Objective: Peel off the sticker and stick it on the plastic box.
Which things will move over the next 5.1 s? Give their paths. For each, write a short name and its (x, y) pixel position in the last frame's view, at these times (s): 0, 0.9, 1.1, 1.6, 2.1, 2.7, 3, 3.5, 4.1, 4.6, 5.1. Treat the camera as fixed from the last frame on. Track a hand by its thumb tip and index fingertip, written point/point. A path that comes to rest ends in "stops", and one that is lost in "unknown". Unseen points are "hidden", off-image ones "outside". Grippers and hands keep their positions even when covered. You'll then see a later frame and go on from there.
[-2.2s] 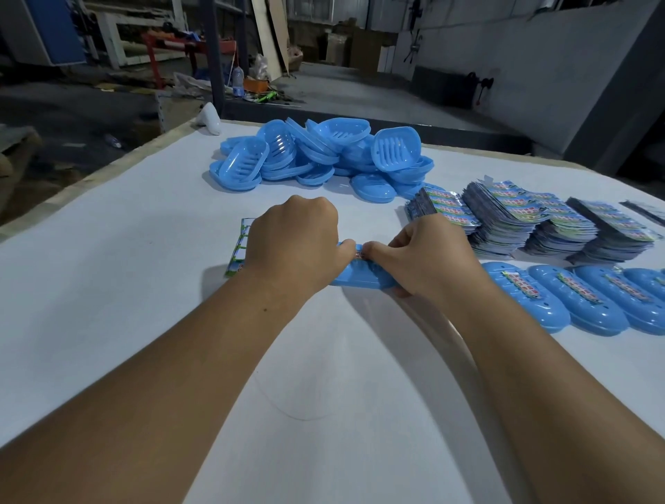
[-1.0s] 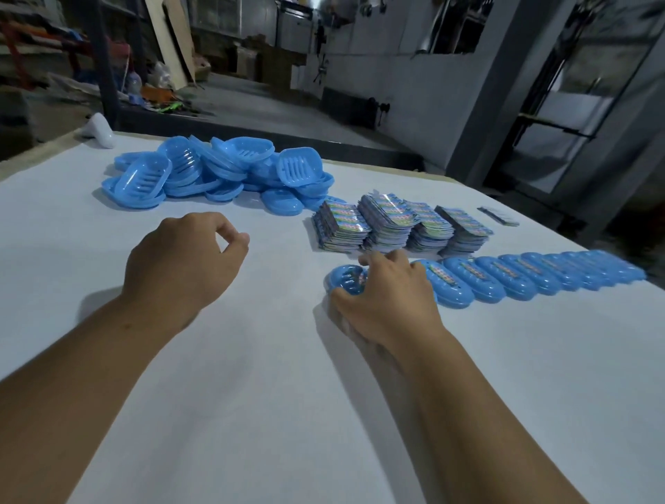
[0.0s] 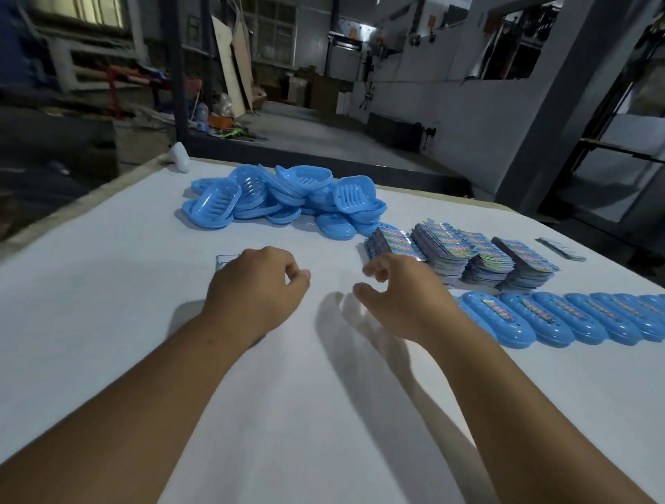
blue plastic soap box: (216, 201) (222, 194) (222, 193) (323, 261) (324, 282) (317, 293) stops
nearly empty sticker sheet: (226, 262) (226, 262) (226, 262) (226, 262) (226, 262) (244, 279) (238, 281) (276, 247) (321, 241) (323, 238) (312, 240)
small colorful sticker: hidden (228, 303) (228, 303) hidden hidden (243, 307) (234, 304) (273, 278) (319, 269) (318, 270) (322, 265)
left hand: (307, 268)/(293, 281) (228, 212)/(219, 216) (220, 207)/(218, 211) (306, 260)/(306, 265) (290, 248)/(299, 259) (261, 289)/(227, 259) (243, 283)/(219, 247) (273, 236)/(271, 246) (293, 262)/(294, 278) (309, 260)/(315, 270) (286, 258)/(290, 272)
right hand: (357, 282)/(364, 268) (334, 275)/(333, 265) (334, 275)/(333, 264) (336, 277)/(336, 238) (317, 312)/(322, 252) (316, 308)/(328, 257) (317, 305)/(328, 257) (322, 264)/(327, 258) (331, 265)/(330, 261) (316, 260)/(322, 274) (329, 259)/(330, 273)

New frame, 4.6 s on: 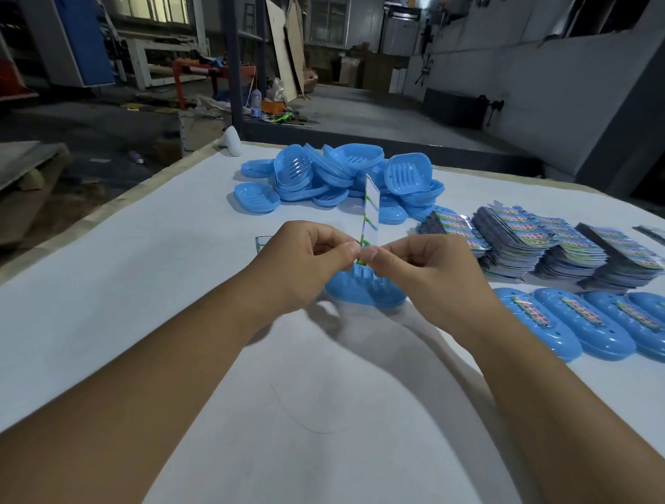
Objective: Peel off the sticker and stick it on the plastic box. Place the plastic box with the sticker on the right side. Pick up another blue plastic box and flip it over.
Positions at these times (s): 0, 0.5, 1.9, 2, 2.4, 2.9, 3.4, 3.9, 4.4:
nearly empty sticker sheet: (370, 218) (356, 220) (264, 253) stops
small colorful sticker: (364, 257) (368, 251) (373, 252) (371, 252) (370, 250) (365, 251) (366, 265) (365, 272) (365, 274)
left hand: (355, 245)/(361, 256) (329, 242)/(334, 257) (371, 245)/(367, 258) (368, 245)/(368, 254) (367, 243)/(367, 252) (351, 238)/(348, 254) (364, 253)/(350, 265) (357, 264)/(346, 274) (356, 266)/(344, 275)
right hand: (362, 246)/(368, 261) (377, 244)/(377, 260) (373, 249)/(379, 267) (371, 249)/(378, 268) (375, 234)/(367, 257) (379, 247)/(382, 265) (374, 258)/(396, 281) (375, 266)/(386, 282) (373, 267)/(389, 285)

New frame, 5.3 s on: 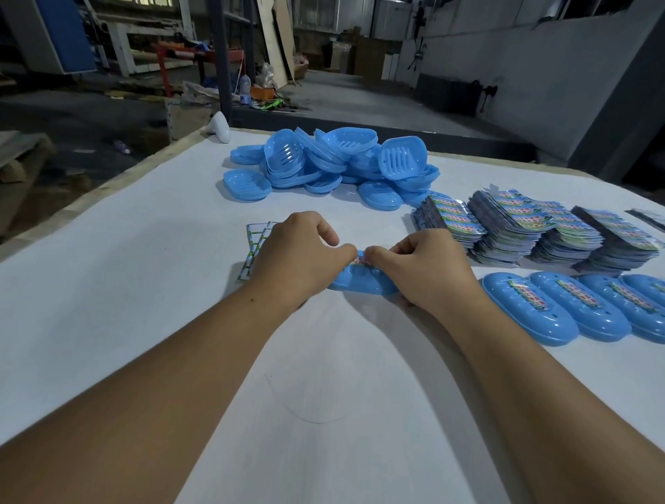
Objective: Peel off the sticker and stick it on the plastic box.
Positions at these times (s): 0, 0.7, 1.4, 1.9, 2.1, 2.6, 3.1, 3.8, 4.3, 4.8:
blue plastic soap box: (362, 274) (359, 268) (473, 295) (519, 291) (538, 304) stops
blue plastic soap box: (247, 184) (247, 184) (247, 184) (247, 184) (247, 184) (247, 184) (244, 181) (337, 207) (367, 258) (369, 276)
small colorful sticker: (359, 260) (358, 260) (476, 293) (529, 288) (529, 290) stops
left hand: (353, 245)/(332, 243) (329, 212)/(319, 227) (338, 225)/(331, 232) (342, 228)/(332, 233) (343, 228)/(336, 234) (315, 216)/(313, 224) (262, 198)/(249, 190) (301, 185)/(315, 189) (368, 241)/(360, 213) (369, 280)/(373, 249)
right hand: (369, 252)/(388, 277) (345, 286)/(350, 238) (444, 292)/(475, 280) (495, 289)/(521, 269) (456, 270)/(470, 251) (376, 247)/(377, 242) (376, 246)/(374, 239) (358, 248)/(380, 192) (364, 288)/(381, 244) (436, 226)/(433, 204)

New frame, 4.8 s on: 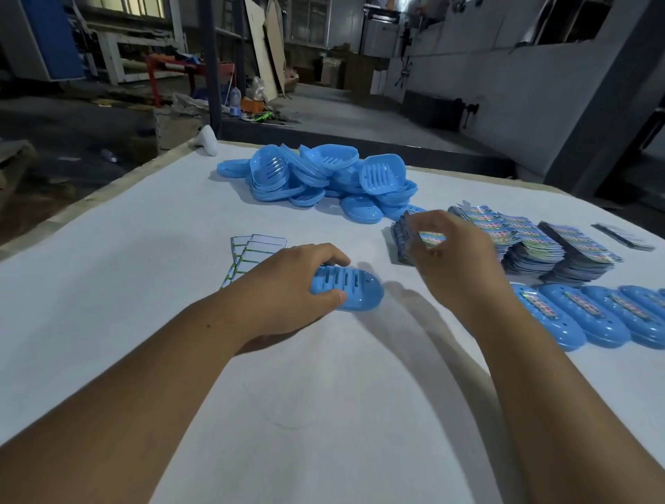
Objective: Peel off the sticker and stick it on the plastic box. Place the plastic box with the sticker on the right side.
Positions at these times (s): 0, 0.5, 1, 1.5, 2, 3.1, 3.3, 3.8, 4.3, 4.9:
colorful sticker sheet: (428, 231) (426, 226) (341, 241) (347, 263) (347, 270) (300, 273) (277, 279) (233, 266) stops
small colorful sticker: hidden hidden hidden (348, 229) (347, 237) (357, 238) (362, 239) (353, 244) (349, 249) (348, 252)
left hand: (345, 291)/(350, 261) (346, 272)/(343, 251) (311, 209)/(318, 243) (332, 229)/(331, 247) (332, 230)/(334, 247) (281, 231)/(276, 257) (263, 229)/(255, 253) (233, 233)/(217, 237) (348, 246)/(351, 255) (333, 246)/(332, 257)
right hand: (410, 240)/(407, 219) (449, 245)/(440, 261) (357, 254)/(359, 255) (362, 235)/(375, 235) (352, 235)/(356, 244) (372, 235)/(372, 247) (372, 235)/(371, 247) (363, 238)/(364, 252) (355, 244)/(364, 268) (365, 239)/(365, 258)

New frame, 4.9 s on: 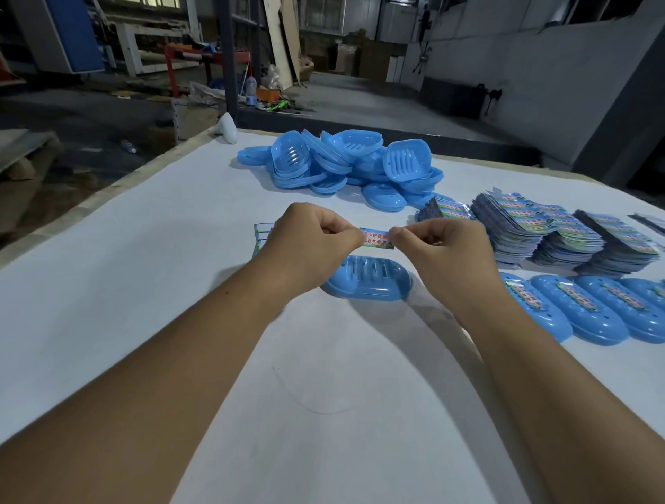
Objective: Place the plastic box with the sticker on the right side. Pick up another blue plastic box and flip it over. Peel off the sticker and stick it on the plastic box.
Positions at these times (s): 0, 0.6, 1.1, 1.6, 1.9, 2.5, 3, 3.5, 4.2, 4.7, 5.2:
blue plastic soap box: (367, 277) (367, 277) (372, 281) (374, 283) (373, 283) (372, 283) (371, 282) (360, 276) (445, 293) (486, 298) (522, 299)
small colorful sticker: (376, 239) (375, 238) (371, 263) (376, 267) (376, 267) (372, 267) (369, 268) (366, 268) hidden hidden hidden
left hand: (361, 233)/(359, 244) (362, 227)/(351, 249) (352, 250)/(341, 266) (358, 253)/(344, 263) (356, 255)/(345, 266) (364, 254)/(345, 262) (360, 255)/(339, 255) (343, 211)/(326, 228) (343, 217)/(330, 228) (342, 215)/(330, 227) (336, 216)/(324, 226)
right hand: (393, 226)/(394, 245) (392, 234)/(392, 246) (389, 257)/(400, 272) (390, 258)/(402, 280) (387, 259)/(398, 279) (371, 261)/(390, 278) (374, 262)/(392, 275) (355, 281)/(358, 250) (422, 281)/(450, 268) (479, 282)/(482, 257) (427, 271)/(428, 258)

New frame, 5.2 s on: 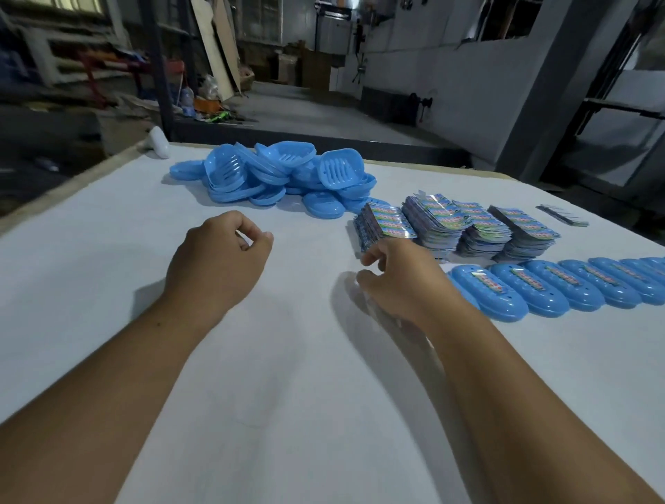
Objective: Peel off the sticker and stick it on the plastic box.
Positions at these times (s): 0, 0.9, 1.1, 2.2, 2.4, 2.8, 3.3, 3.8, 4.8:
blue plastic soap box: (224, 165) (224, 165) (221, 162) (234, 183) (288, 232) (295, 254) (297, 273) (290, 276) (290, 276)
colorful sticker sheet: (179, 279) (179, 279) (179, 279) (179, 279) (179, 279) (179, 279) (192, 281) (220, 238) (258, 257)
left hand: (268, 228)/(257, 239) (217, 201)/(208, 184) (227, 182)/(222, 174) (202, 178)/(217, 176) (248, 221)/(274, 224) (240, 228)/(241, 243) (235, 278)/(198, 246) (243, 219)/(237, 213) (283, 239)/(273, 215)
right hand: (361, 273)/(362, 261) (321, 262)/(318, 259) (318, 262)/(314, 257) (308, 252)/(316, 212) (299, 255)/(313, 200) (302, 270)/(305, 237) (297, 287)/(309, 246) (301, 246)/(304, 229) (294, 239)/(306, 254)

